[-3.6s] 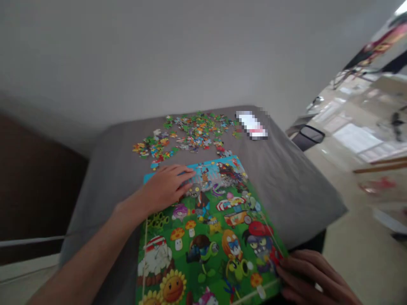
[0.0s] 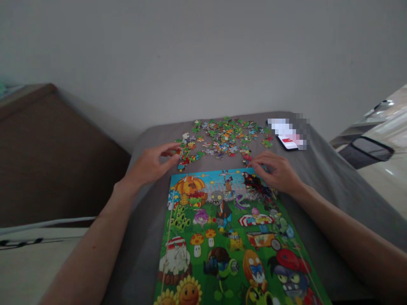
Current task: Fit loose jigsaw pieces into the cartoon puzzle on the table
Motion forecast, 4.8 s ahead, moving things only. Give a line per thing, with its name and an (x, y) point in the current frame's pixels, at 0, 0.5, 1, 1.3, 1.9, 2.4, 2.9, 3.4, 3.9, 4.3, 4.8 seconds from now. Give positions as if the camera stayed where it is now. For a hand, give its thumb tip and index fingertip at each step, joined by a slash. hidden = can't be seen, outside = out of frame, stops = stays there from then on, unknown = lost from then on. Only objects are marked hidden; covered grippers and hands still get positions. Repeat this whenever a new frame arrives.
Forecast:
yellow-orange jigsaw piece: (177, 150) (202, 268) hidden hidden hidden hidden hidden hidden hidden hidden hidden
yellow sunflower jigsaw piece: hidden hidden hidden hidden (193, 143) (195, 143) (192, 200) hidden hidden hidden outside
left hand: (178, 157)/(180, 148) (192, 282)/(212, 266) (196, 168)/(196, 156) (197, 148)/(197, 142) (199, 148)/(195, 140) (201, 147)/(196, 139) (189, 223)/(192, 198) unknown
right hand: (253, 165)/(249, 169) (254, 168)/(250, 173) (251, 169)/(249, 176) (252, 167)/(250, 175) (251, 166)/(249, 174) (252, 166)/(250, 173) (253, 170)/(249, 175) (249, 178)/(247, 182) (250, 179)/(248, 185) stops

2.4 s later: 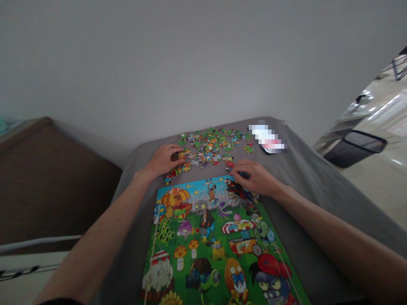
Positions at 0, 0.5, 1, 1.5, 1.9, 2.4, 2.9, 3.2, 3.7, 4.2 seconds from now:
yellow sunflower jigsaw piece: (181, 156) (173, 212) hidden hidden hidden outside outside outside outside outside
left hand: (187, 159)/(184, 151) (171, 236)/(175, 210) unknown
right hand: (231, 173)/(232, 180) (232, 177)/(231, 182) (229, 185)/(228, 190) (229, 187)/(228, 192) (230, 188)/(229, 193) (231, 189)/(229, 194) stops

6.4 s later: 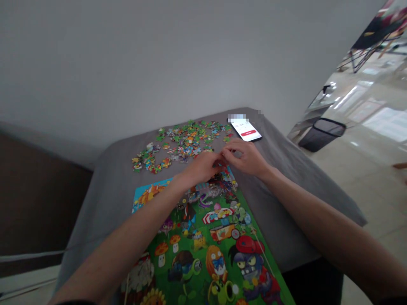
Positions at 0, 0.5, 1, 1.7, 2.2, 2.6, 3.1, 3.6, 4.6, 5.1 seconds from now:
blue and white jigsaw piece: hidden hidden hidden hidden hidden (140, 168) (146, 169) (140, 168) (140, 213) (139, 214)
left hand: (223, 168)/(227, 167) (223, 168)/(222, 164) (194, 134)/(195, 136) (143, 176)/(148, 174) (142, 179)/(148, 172) (133, 176)/(135, 167) (149, 170)/(149, 161) (140, 168)/(142, 167) (144, 210)/(144, 213) (145, 214)/(134, 213)
right hand: (225, 151)/(225, 160) (224, 151)/(223, 158) (226, 147)/(223, 155) (208, 160)/(212, 157) (215, 160)/(210, 152) (218, 161)/(211, 155) (217, 162)/(211, 158) stops

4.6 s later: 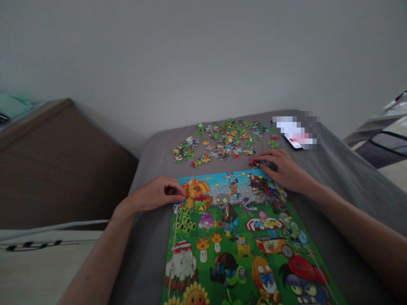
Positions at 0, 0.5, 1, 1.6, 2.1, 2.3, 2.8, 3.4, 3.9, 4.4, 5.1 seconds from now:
green patterned jigsaw piece: hidden hidden hidden hidden hidden hidden (178, 156) (183, 152) (203, 208) (208, 209) (203, 209)
dark green jigsaw piece: hidden hidden hidden hidden (187, 155) (187, 155) (187, 156) (183, 168) stops
left hand: (185, 198)/(184, 201) (186, 202)/(175, 199) (187, 206)/(174, 201) (182, 177)/(172, 180) (183, 151)/(184, 147) (181, 152)/(180, 147) (188, 157)/(185, 152) (191, 153)/(187, 151) (203, 233)/(207, 217) (214, 230)/(214, 216) (204, 241)/(216, 226)

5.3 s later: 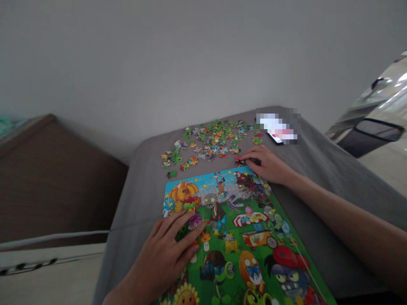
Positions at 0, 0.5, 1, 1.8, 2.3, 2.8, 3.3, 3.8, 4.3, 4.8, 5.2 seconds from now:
left hand: (192, 240)/(204, 226) (190, 234)/(206, 219) (193, 235)/(204, 221) (189, 233)/(205, 229) (191, 240)/(208, 230) (190, 244)/(207, 230) (190, 247)/(207, 233) (188, 241)/(204, 233) (195, 245)/(209, 228) (193, 244)/(207, 231) (190, 241)/(206, 234)

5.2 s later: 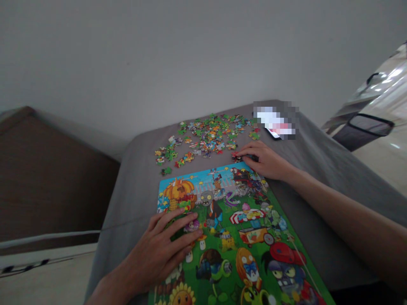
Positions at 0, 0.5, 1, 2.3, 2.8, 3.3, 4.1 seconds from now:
red and white striped jigsaw piece: (194, 146) (194, 146) (194, 146) (190, 143) (170, 192) (172, 196) (170, 252)
left hand: (185, 241)/(202, 233) (187, 240)/(201, 230) (184, 236)/(199, 225) (188, 145)/(189, 142) (168, 191)/(167, 192) (171, 196)/(174, 195) (165, 250)/(166, 242)

